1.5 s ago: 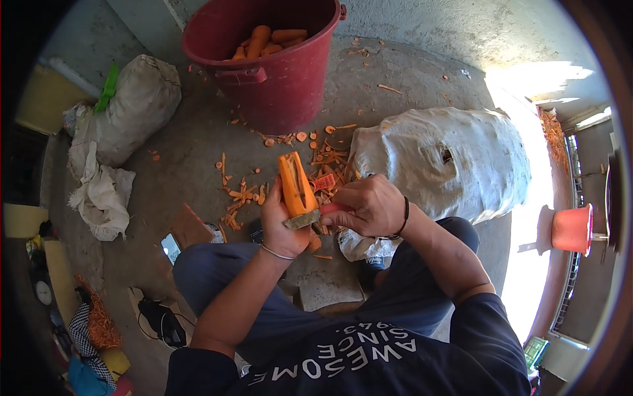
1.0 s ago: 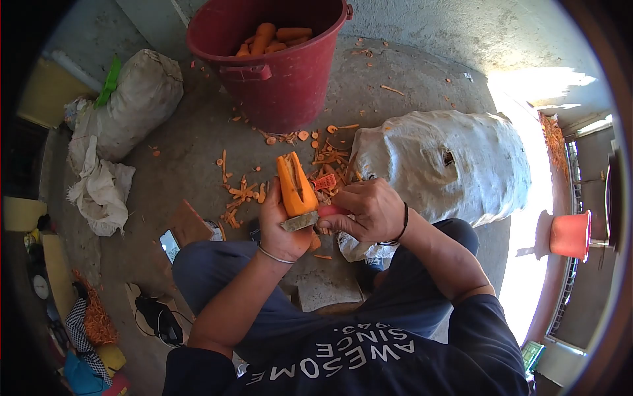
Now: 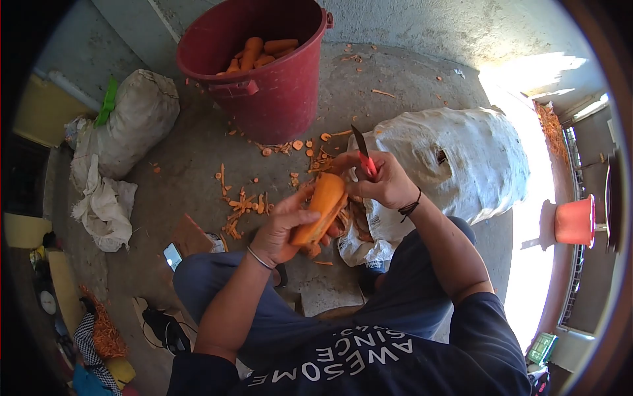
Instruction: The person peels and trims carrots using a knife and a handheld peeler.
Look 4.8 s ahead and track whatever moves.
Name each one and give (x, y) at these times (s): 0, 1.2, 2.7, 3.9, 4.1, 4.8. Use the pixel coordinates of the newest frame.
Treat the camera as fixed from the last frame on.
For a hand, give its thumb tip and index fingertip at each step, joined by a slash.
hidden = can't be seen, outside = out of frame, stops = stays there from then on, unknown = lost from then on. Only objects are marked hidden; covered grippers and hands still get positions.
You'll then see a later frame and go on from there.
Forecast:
large split peeled carrot: (319, 210) (310, 196) (301, 199) (306, 216) (305, 215) (299, 205)
red-handled knife: (365, 158) (337, 174) (321, 206) (329, 211) (329, 208) (328, 191)
left hand: (314, 208)/(328, 188) (320, 205)/(317, 186) (308, 211)/(307, 194) (326, 237)/(320, 214) (328, 226)/(315, 212) (320, 215)/(309, 199)
right hand: (348, 186)/(335, 163) (342, 189)/(351, 181) (330, 220)/(340, 204) (337, 229)/(342, 210) (336, 225)/(344, 208) (335, 193)/(341, 186)

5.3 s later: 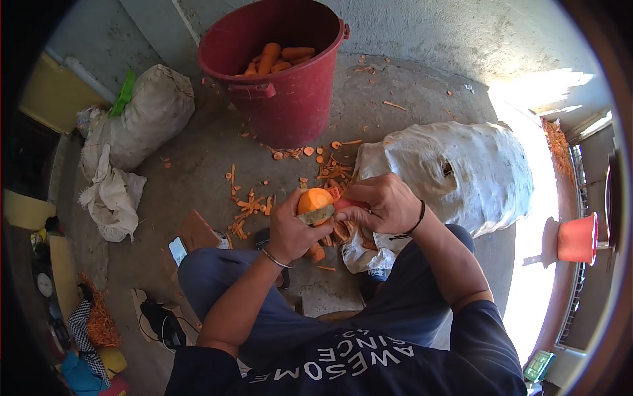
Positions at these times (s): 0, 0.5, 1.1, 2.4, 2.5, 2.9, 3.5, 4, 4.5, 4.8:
large split peeled carrot: (315, 205) (316, 209) (301, 199) (302, 214) (300, 214) (311, 231) (311, 243) (349, 217) (382, 254) (383, 224)
red-handled knife: (334, 207) (337, 197) (338, 185) (328, 205) (327, 204) (331, 206) (341, 175) (430, 206) hidden hidden
left hand: (332, 219)/(319, 200) (332, 224)/(313, 195) (322, 211)/(305, 192) (314, 232)/(317, 201) (312, 234)/(317, 202) (309, 250)/(330, 223) (292, 259)/(331, 250) (360, 233)/(368, 212) (383, 270)/(387, 261) (389, 240)/(390, 230)
right hand: (341, 219)/(346, 202) (341, 206)/(349, 197) (341, 191)/(350, 189) (336, 208)/(340, 207) (335, 209)/(341, 206) (337, 216)/(346, 204) (341, 183)/(352, 189) (417, 205)/(419, 215) (397, 335)/(388, 340) (380, 345)/(370, 351)

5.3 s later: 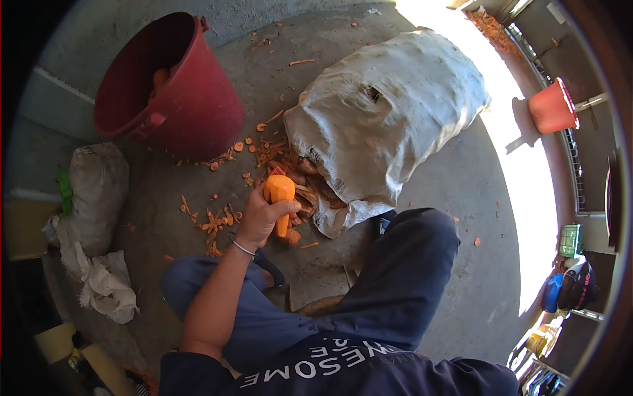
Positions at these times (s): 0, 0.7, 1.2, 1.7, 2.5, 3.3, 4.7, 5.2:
large split peeled carrot: (281, 199) (256, 233) (245, 182) (279, 217) (253, 209) (252, 215) (243, 222) (263, 227)
red-handled knife: hidden (361, 189) (302, 157) (302, 149) (274, 232) (270, 239) (263, 237) (262, 226)
left hand: (297, 202)/(292, 191) (219, 195)/(252, 200) (208, 185)/(224, 173) (258, 197)/(292, 202) (231, 197)/(255, 190) (230, 208)/(251, 196) (218, 209)/(242, 200) (238, 212)/(264, 207)
right hand: (400, 304)/(396, 314) (337, 207)/(346, 196) (283, 187)/(281, 172) (288, 164)/(290, 164) (280, 245)/(294, 224) (274, 250)/(295, 228) (267, 250)/(284, 230) (286, 169)/(312, 168)

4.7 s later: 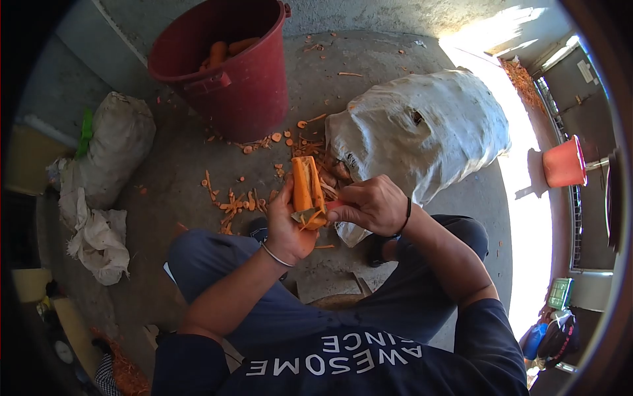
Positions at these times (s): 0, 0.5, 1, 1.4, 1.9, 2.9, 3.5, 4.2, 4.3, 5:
large split peeled carrot: (308, 191) (325, 201) (306, 186) (308, 180) (302, 181) (303, 183) (305, 183) (302, 185) (304, 181) (324, 179)
red-handled knife: (327, 208) (330, 197) (333, 187) (327, 206) (324, 211) (322, 214) (328, 200) (334, 185) (328, 206) (353, 186)
left hand: (287, 173)/(313, 171) (304, 182)/(331, 183) (292, 172)/(315, 169) (289, 171)/(314, 166) (283, 175)/(305, 165) (283, 175)/(307, 166) (283, 174)/(313, 168) (284, 174)/(308, 170) (285, 173)/(310, 170) (306, 177)/(329, 167)
right hand: (333, 219)/(346, 207) (350, 157)/(368, 163) (345, 197)/(341, 184) (339, 219)/(350, 205) (337, 220)/(347, 205) (335, 224)/(347, 210) (339, 213)/(350, 199) (346, 186)/(360, 187) (340, 207)/(355, 199) (335, 218)/(342, 174)

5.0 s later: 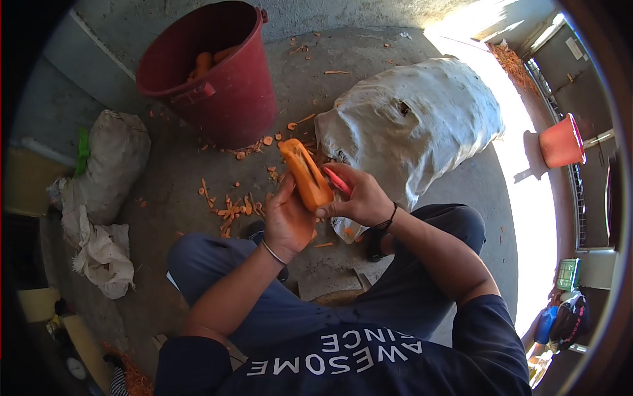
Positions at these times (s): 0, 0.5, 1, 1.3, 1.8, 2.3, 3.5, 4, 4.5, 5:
large split peeled carrot: (306, 175) (313, 205) (292, 180) (289, 177) (280, 179) (280, 178) (290, 178) (289, 184) (299, 194) (305, 191)
red-handled knife: (335, 180) (333, 175) (306, 204) (305, 206) (302, 211) (306, 208) (304, 210) (309, 202) (320, 172) (329, 163)
left hand: (287, 175)/(310, 164) (304, 179)/(332, 187) (278, 166)/(300, 166) (270, 166)/(296, 165) (256, 167)/(285, 164) (257, 165)/(285, 162) (266, 165)/(295, 164) (258, 169)/(293, 166) (270, 173)/(307, 178) (278, 171)/(306, 167)
right hand: (319, 213)/(325, 169) (344, 199)/(327, 170) (319, 214)/(334, 203) (319, 212)/(337, 202) (315, 219)/(332, 207) (319, 215)/(336, 204) (313, 218)/(339, 208) (316, 213)/(341, 201) (328, 181)/(353, 177) (310, 179)/(321, 161)

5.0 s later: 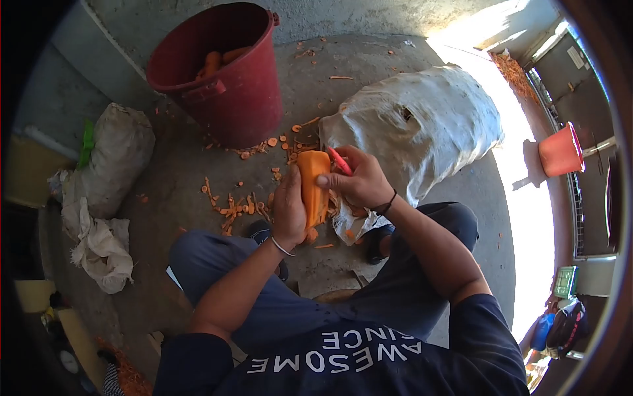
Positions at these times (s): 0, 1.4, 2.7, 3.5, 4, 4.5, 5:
large split peeled carrot: (314, 186) (323, 177) (306, 170) (304, 172) (301, 173) (300, 172) (295, 164)
red-handled knife: (337, 160) (365, 122) (338, 165) (330, 171) (322, 178) (321, 178) (318, 184)
left hand: (288, 166)/(314, 164) (298, 160)/(331, 171) (287, 154)/(304, 150) (287, 154)/(304, 153) (282, 156)/(299, 155) (281, 153)/(299, 154) (272, 149)/(291, 144)
right hand: (320, 175)/(329, 159) (348, 147)/(345, 137) (339, 174)/(340, 179) (333, 177)/(339, 188) (325, 186)/(327, 196) (324, 187)/(325, 197) (318, 191)/(319, 201)

